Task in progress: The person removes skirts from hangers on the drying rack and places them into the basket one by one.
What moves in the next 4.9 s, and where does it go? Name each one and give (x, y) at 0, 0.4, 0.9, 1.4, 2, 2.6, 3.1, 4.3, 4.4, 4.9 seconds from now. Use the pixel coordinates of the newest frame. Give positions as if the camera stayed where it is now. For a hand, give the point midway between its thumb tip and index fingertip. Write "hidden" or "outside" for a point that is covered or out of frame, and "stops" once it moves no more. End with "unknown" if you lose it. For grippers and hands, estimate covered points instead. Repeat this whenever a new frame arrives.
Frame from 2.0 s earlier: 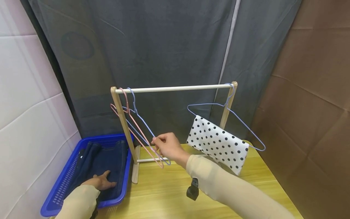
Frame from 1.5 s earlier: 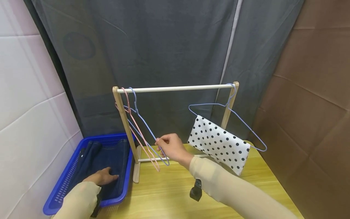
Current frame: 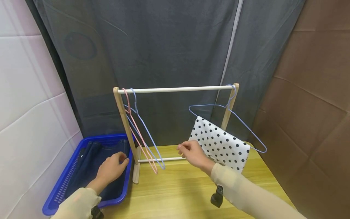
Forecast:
left hand: (121, 159) (129, 161) (135, 165) (140, 170) (152, 176) (160, 176) (167, 178) (179, 183) (180, 183) (187, 188)
right hand: (170, 148) (174, 151) (180, 153) (187, 156) (202, 147) (212, 137) (223, 134) (243, 123) stops

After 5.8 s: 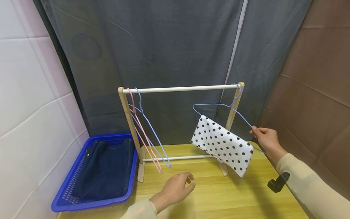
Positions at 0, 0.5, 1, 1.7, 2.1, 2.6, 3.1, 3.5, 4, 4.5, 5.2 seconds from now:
left hand: (186, 182) (186, 179) (186, 175) (186, 172) (188, 169) (191, 165) (194, 162) (194, 161) (198, 160) (206, 162) (208, 164)

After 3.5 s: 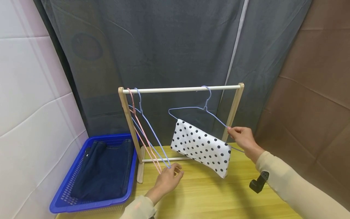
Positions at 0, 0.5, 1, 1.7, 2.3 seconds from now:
left hand: (175, 169) (179, 167) (187, 167) (190, 169) (190, 171)

